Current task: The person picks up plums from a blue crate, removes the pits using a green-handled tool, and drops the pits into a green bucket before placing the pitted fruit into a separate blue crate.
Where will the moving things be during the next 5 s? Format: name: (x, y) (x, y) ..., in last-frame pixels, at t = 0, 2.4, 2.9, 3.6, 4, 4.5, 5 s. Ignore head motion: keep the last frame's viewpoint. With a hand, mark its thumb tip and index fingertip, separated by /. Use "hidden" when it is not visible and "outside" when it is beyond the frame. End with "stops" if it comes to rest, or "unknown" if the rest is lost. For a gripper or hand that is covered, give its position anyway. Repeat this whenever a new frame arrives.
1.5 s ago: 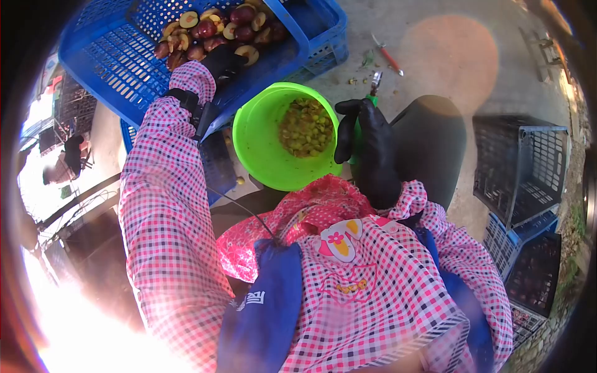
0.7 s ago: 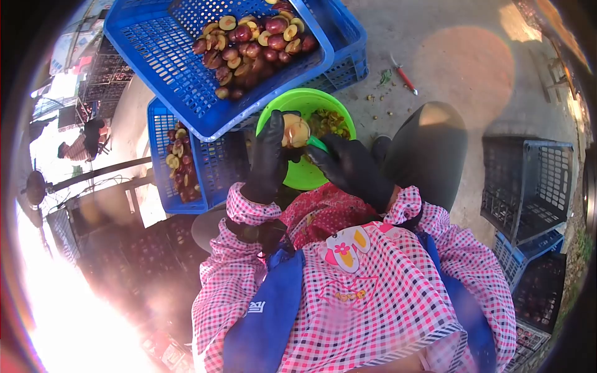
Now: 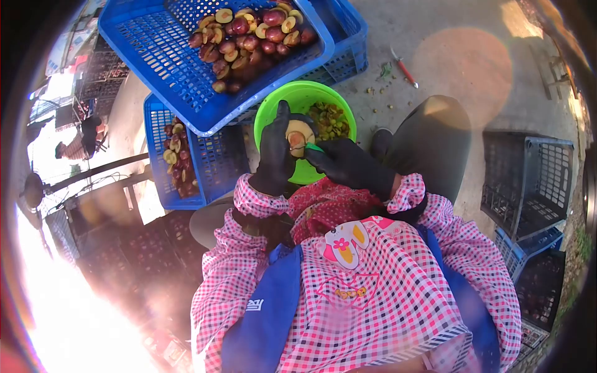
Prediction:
green-handled pitting tool: (311, 146) (311, 125) (309, 127) (303, 141) (305, 139) (317, 120) (314, 129)
plum half: hidden (289, 115) (296, 114) (260, 121) hidden hidden hidden
plum half: hidden hidden hidden hidden hidden (246, 24) (295, 120)
left hand: (284, 110)/(308, 120) (264, 104)/(287, 95) (269, 99)/(296, 95) (238, 109)/(254, 109) (228, 33)/(223, 19) (246, 22)/(239, 16) (295, 115)/(304, 105)
right hand: (312, 159)/(306, 156) (309, 140)/(313, 128) (305, 144)/(305, 141) (314, 146)/(314, 177) (299, 154)/(306, 159) (309, 133)/(311, 133) (312, 145)/(320, 137)

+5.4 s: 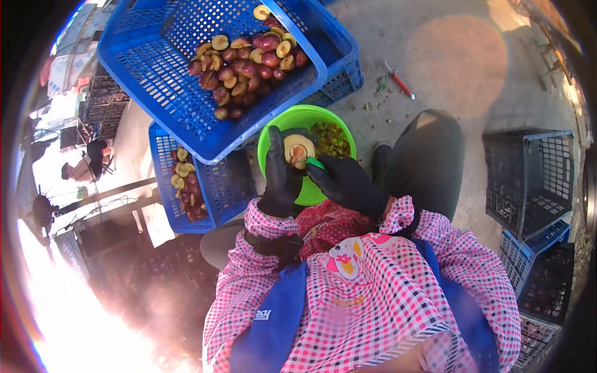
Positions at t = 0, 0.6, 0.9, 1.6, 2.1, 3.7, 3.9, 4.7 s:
green-handled pitting tool: (311, 160) (312, 172) (311, 167) (322, 136) (303, 169) (308, 163) (314, 154) (302, 167)
plum half: (298, 150) (302, 150) (247, 98) hidden hidden hidden hidden hidden
pair of plum halves: hidden hidden hidden (251, 85) (289, 174) hidden hidden hidden
left hand: (277, 137)/(297, 134) (277, 133)/(300, 125) (206, 75)/(241, 66) (231, 61)/(256, 58) (262, 146)/(295, 146) (238, 64)/(229, 54) (281, 50)/(281, 48) (263, 137)/(288, 142)
right hand: (310, 171)/(319, 171) (317, 167)/(321, 196) (313, 173)/(319, 193) (319, 150)/(320, 144) (305, 183)/(312, 177) (306, 172)/(309, 178) (312, 163)/(312, 168) (304, 181)/(307, 173)

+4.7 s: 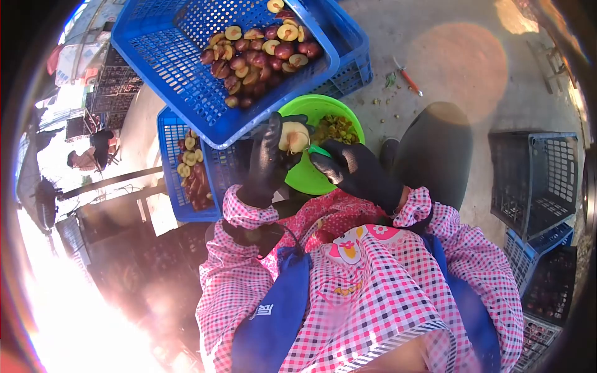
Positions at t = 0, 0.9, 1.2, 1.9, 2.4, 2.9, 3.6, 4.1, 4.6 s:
green-handled pitting tool: (313, 148) (328, 147) (313, 160) (329, 125) (317, 139) (322, 140) (315, 141) (325, 125) (317, 139)
plum half: (293, 137) (317, 127) (258, 67) hidden hidden hidden hidden hidden hidden
pair of plum halves: hidden hidden hidden (257, 65) (303, 141) (312, 131) hidden hidden hidden
left hand: (276, 117)/(300, 125) (279, 100)/(327, 116) (253, 40)/(272, 49) (247, 62)/(261, 51) (280, 117)/(310, 117) (292, 107)/(322, 111) (174, 103)/(157, 106) (274, 49)/(268, 38) (277, 112)/(305, 106)
right hand: (315, 160)/(318, 155) (334, 146)/(327, 177) (319, 164)/(323, 185) (324, 137)/(324, 141) (317, 154)/(321, 149) (325, 136)/(330, 168) (323, 145)/(322, 172) (329, 128)/(326, 153) (317, 155)/(318, 150)

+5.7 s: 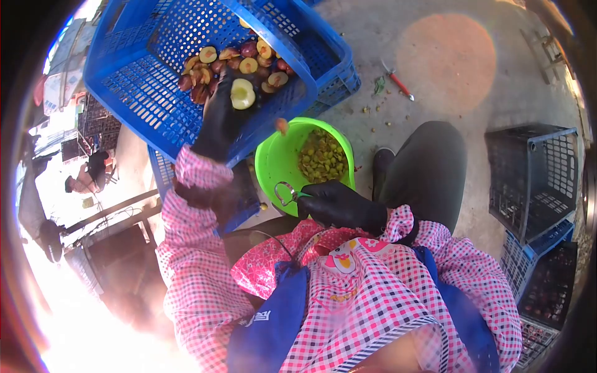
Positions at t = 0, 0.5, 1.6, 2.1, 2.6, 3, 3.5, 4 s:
green-handled pitting tool: (297, 195) (310, 172) (301, 193) (300, 223) (296, 192) (305, 180) (316, 171) (299, 205)
pair of plum halves: hidden (275, 85) (289, 195) (282, 184) hidden hidden hidden hidden
left hand: (257, 85)/(257, 79) (283, 80)/(283, 70) (263, 173)/(297, 177) (251, 170)/(283, 165) (191, 129)/(186, 119) (253, 99)/(253, 89) (278, 178)/(298, 185) (286, 186)/(284, 173)
right hand: (304, 206)/(304, 216) (306, 184)/(308, 191) (300, 210)/(305, 205) (307, 216)/(311, 243) (298, 203)/(305, 215) (303, 194)/(303, 195) (307, 197)/(312, 169) (301, 218)/(315, 209)

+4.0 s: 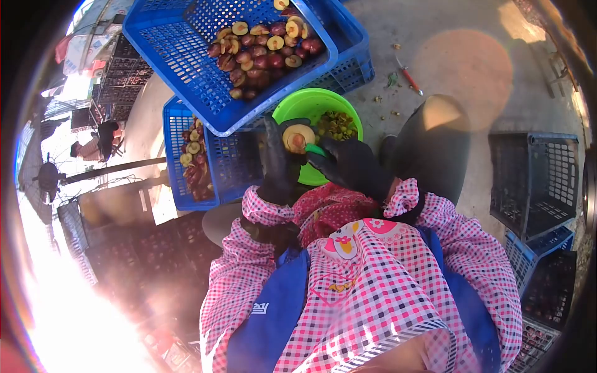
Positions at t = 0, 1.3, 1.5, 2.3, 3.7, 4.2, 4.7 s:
green-handled pitting tool: (311, 147) (314, 149) (311, 152) (321, 113) (314, 138) (315, 124) (324, 116)
plum half: (298, 139) (296, 118) (250, 83) hidden hidden hidden hidden
pair of plum halves: hidden hidden hidden (252, 68) (276, 121) hidden hidden
left hand: (300, 131)/(299, 123) (254, 100)/(290, 99) (249, 67)/(250, 58) (231, 59)/(260, 54) (255, 111)/(274, 112) (267, 59)/(259, 47) (274, 32)/(282, 33)
right hand: (311, 158)/(325, 156) (321, 145)/(325, 174) (314, 158)/(322, 169) (316, 124)/(322, 119) (321, 136)/(321, 168) (315, 130)/(318, 152) (322, 120)/(319, 139)

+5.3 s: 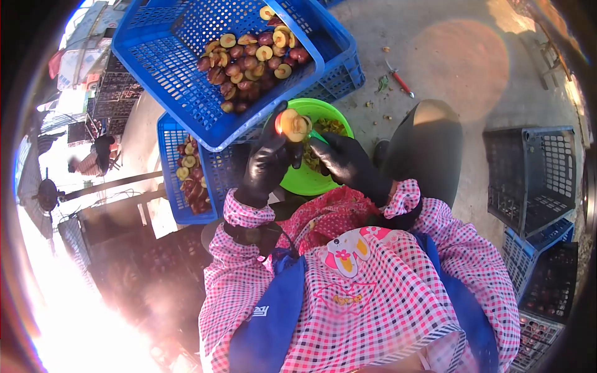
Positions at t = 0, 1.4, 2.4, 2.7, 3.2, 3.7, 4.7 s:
green-handled pitting tool: (312, 134) (307, 151) (309, 148) (318, 124) (300, 151) (306, 149) (306, 167)
plum half: (293, 125) (296, 142) hidden hidden hidden hidden hidden
pair of plum halves: hidden hidden (282, 73) (268, 65) (285, 150) (295, 146) hidden
left hand: (259, 124)/(287, 116) (265, 114)/(301, 128) (284, 69)/(289, 60) (275, 61)/(274, 50) (262, 131)/(286, 132) (274, 124)/(298, 128) (216, 94)/(205, 88)
right hand: (312, 147)/(315, 149) (304, 161)/(316, 167) (310, 154)/(318, 157) (314, 136)/(320, 133) (301, 164)/(312, 158) (306, 158)/(308, 164) (304, 178)/(318, 168)

